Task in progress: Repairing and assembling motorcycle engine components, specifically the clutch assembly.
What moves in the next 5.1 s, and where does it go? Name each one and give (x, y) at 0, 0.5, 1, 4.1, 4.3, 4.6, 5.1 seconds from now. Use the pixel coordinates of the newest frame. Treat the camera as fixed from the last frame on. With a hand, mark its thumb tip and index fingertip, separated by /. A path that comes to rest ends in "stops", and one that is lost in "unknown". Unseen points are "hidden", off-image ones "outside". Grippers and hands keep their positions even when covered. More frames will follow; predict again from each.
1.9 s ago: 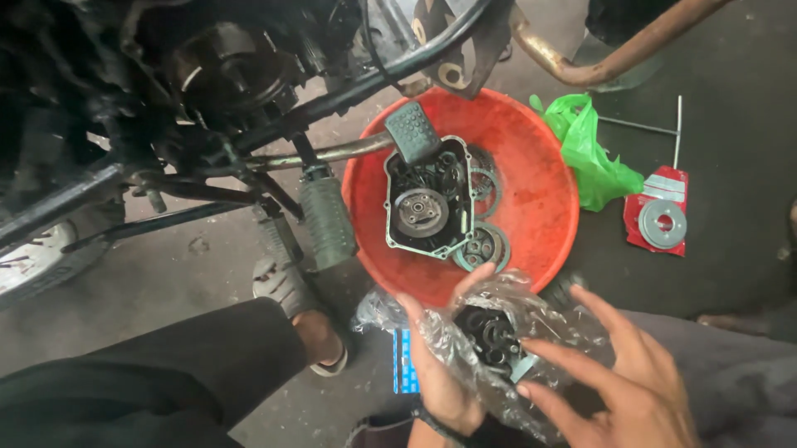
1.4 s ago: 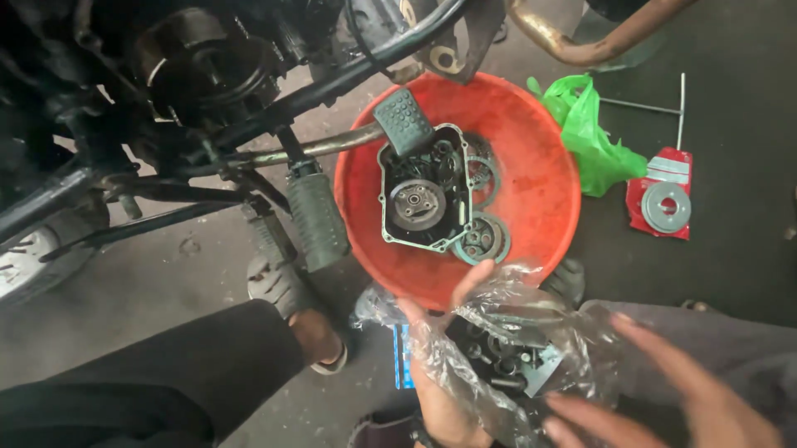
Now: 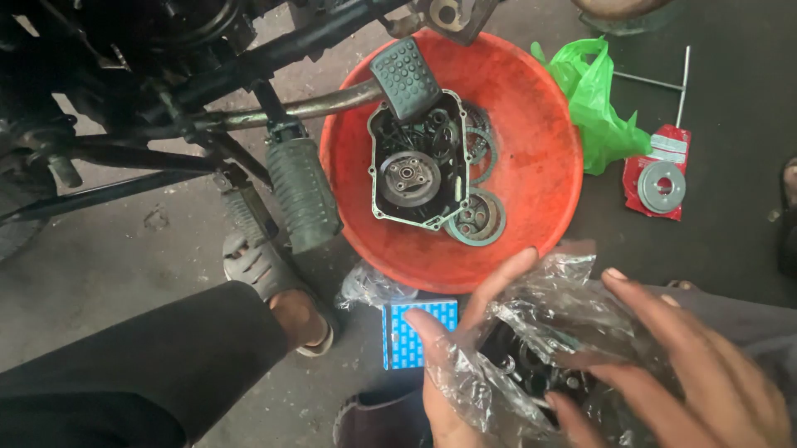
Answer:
clear plastic bag of small parts: (536, 358) (545, 355) (538, 353) hidden hidden (520, 355) (457, 406)
small metal ring washer: hidden hidden hidden (686, 317) (762, 376) (762, 372) (490, 341)
right hand: (574, 389)/(594, 350) (582, 384)/(604, 356) (566, 391)/(590, 358) (662, 330)/(659, 286) (725, 364)/(732, 330) (756, 377)/(771, 345) (520, 352)/(520, 322)

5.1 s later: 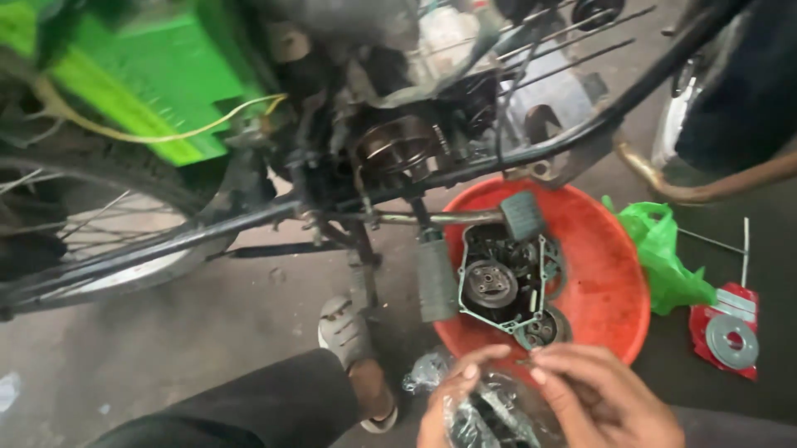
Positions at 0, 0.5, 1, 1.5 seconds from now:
clear plastic bag of small parts: (496, 417) (496, 434) outside outside
small metal ring washer: (526, 362) (513, 385) (547, 429) (575, 442)
left hand: (471, 371)/(501, 353) (486, 392)/(514, 386) (525, 433)/(540, 430) outside
right hand: (546, 373)/(547, 351) (529, 403)/(526, 393) outside/(553, 431) (570, 434)/(557, 404)

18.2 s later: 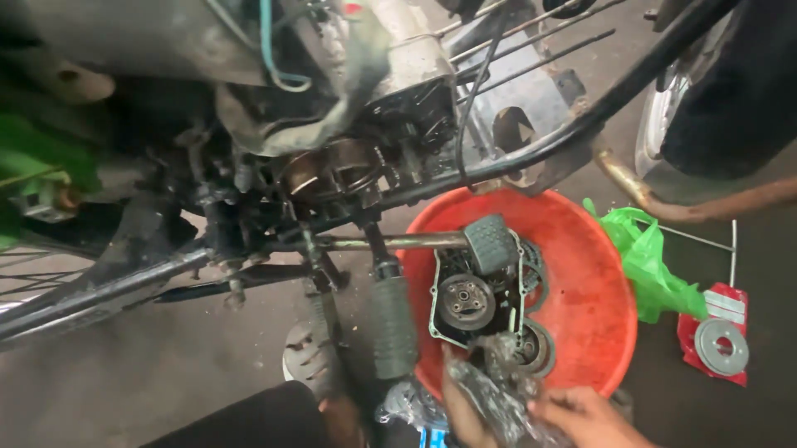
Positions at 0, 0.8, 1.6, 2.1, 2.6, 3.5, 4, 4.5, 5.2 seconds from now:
clear plastic bag of small parts: (501, 396) (505, 271) (475, 263) stops
right hand: (532, 418)/(528, 427) (535, 264)/(529, 275) (581, 252)/(564, 259) (419, 222)/(412, 207) (374, 203)/(370, 191) (364, 200)/(374, 177) (349, 205)/(359, 188) (352, 209)/(361, 191) (348, 208)/(352, 183)

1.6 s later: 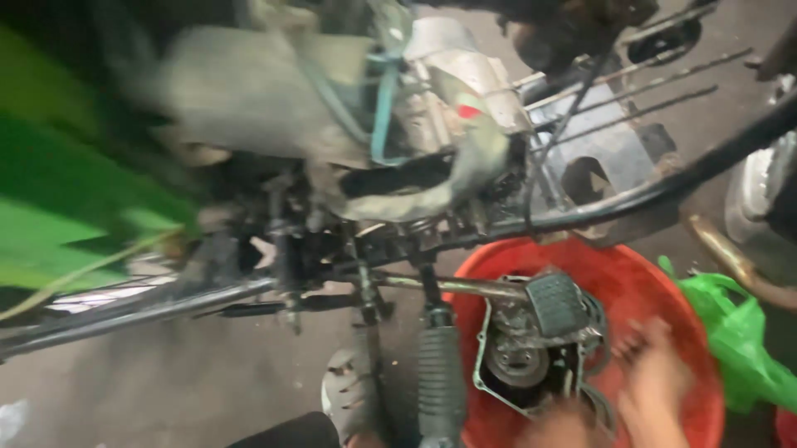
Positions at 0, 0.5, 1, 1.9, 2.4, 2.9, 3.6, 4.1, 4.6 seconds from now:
left hand: (512, 413)/(503, 396) (376, 250)/(386, 242) (365, 245)/(379, 240) (359, 238)/(388, 236) (353, 237)/(386, 234) (349, 239)/(385, 236) (343, 245)/(370, 234) (350, 241)/(364, 231) (355, 258)/(367, 243)
right hand: (644, 320)/(622, 325) (455, 281)/(449, 261) (407, 252)/(404, 238) (396, 250)/(409, 223) (379, 254)/(392, 235) (382, 259)/(393, 239) (378, 256)/(385, 228) (377, 256)/(392, 229) (381, 248)/(388, 224)

